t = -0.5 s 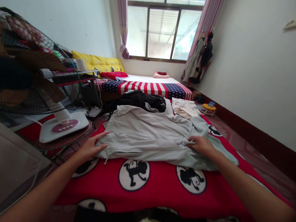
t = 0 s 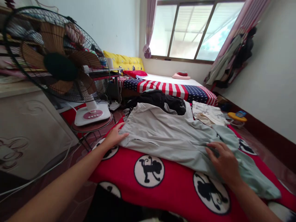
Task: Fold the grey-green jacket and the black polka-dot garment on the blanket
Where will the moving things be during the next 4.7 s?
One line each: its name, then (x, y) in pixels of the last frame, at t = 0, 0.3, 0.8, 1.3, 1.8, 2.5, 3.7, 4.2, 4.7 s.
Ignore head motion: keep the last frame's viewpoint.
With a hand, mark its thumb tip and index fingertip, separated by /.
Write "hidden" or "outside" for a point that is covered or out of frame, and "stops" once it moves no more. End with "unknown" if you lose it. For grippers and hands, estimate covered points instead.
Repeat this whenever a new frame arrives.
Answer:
grey-green jacket: (169, 136) (168, 137) (169, 139) (168, 139) (169, 139) (169, 137) (162, 138) (162, 138) (169, 138)
left hand: (129, 134)/(126, 124) (127, 137)/(127, 130) (140, 135)/(142, 134) (144, 134)/(144, 132) (151, 142)/(153, 142) (176, 151)/(180, 147) (185, 166)/(191, 158) (185, 166)/(191, 158) (163, 133)/(158, 122)
right hand: (206, 151)/(206, 147) (195, 168)/(195, 170) (192, 144)/(187, 142) (195, 141)/(194, 142) (191, 144)/(189, 141) (174, 160)/(172, 151) (241, 166)/(244, 170) (223, 141)/(231, 140) (216, 113)/(208, 109)

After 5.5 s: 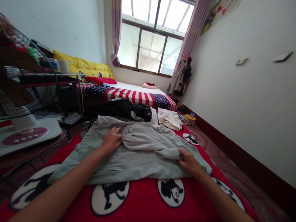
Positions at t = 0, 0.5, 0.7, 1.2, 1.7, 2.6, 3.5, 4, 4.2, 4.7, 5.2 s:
right hand: (180, 160)/(174, 150) (180, 157)/(174, 153) (180, 158)/(174, 152) (176, 158)/(171, 147) (175, 146)/(172, 138) (164, 141)/(160, 137) (177, 131)/(177, 131) (182, 160)/(179, 156) (183, 158)/(178, 151) (188, 158)/(185, 149) (190, 154)/(189, 153)

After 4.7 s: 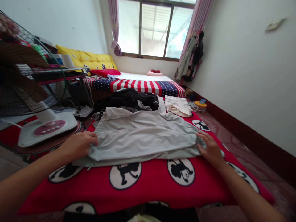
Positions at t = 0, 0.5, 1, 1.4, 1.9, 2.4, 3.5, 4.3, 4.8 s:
grey-green jacket: (144, 135) (140, 132) (140, 134) (140, 133) (148, 133) (147, 135) (144, 135) (144, 135) (143, 147)
left hand: (88, 145)/(98, 147) (152, 138)/(159, 138) (163, 147)/(167, 145) (163, 149)/(168, 141) (168, 153)/(167, 138) (122, 142)/(121, 131) (139, 146)/(140, 135) (86, 159)/(110, 149) (75, 170)/(102, 161)
right hand: (199, 144)/(195, 135) (201, 139)/(200, 139) (208, 143)/(205, 142) (192, 138)/(192, 140) (171, 139)/(169, 131) (164, 145)/(164, 135) (165, 146)/(164, 135) (205, 155)/(188, 143) (216, 169)/(195, 159)

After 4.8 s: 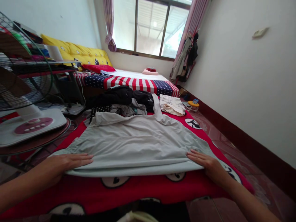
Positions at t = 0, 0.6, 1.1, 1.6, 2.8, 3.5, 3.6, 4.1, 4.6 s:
grey-green jacket: (136, 145) (135, 147) (133, 150) hidden (138, 151) (139, 152) (137, 152) (144, 153) (138, 152)
left hand: (62, 170)/(93, 161) (140, 141)/(144, 134) (144, 138)/(146, 131) (144, 137)/(146, 130) (130, 131)/(136, 125) (102, 118)/(111, 117) (98, 116)/(108, 114) (82, 133)/(93, 136) (140, 135)/(143, 125)
right hand: (205, 165)/(186, 156) (167, 121)/(166, 121) (156, 102)/(156, 102) unknown

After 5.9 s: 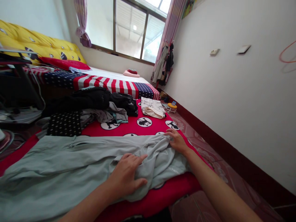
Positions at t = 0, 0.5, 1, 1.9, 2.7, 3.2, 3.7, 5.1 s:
grey-green jacket: (106, 166) (108, 167) (123, 168) (118, 169) (113, 163) (131, 146) (128, 148) (128, 150)
left hand: (144, 182)/(148, 156) (143, 150)/(145, 153) (120, 153)/(121, 140) (72, 153)/(83, 132) (71, 160)/(72, 156) (95, 140)/(101, 130) (135, 163)/(143, 145) unknown
right hand: (171, 141)/(164, 136) (167, 136)/(161, 134) (159, 144)/(158, 136) (165, 146)/(175, 137) (168, 126)/(161, 123) (176, 131)/(175, 127) (168, 153)/(158, 145) (177, 135)/(178, 136)

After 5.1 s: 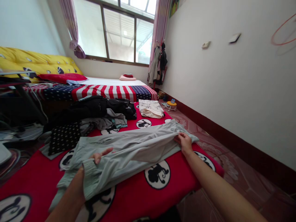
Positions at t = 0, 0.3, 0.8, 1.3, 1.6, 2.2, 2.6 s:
right hand: (176, 133)/(178, 134) (176, 132)/(179, 132) (176, 132)/(178, 132) (168, 120)/(168, 120) (162, 119)/(163, 121) (173, 131)/(173, 131) (174, 129)/(172, 128)

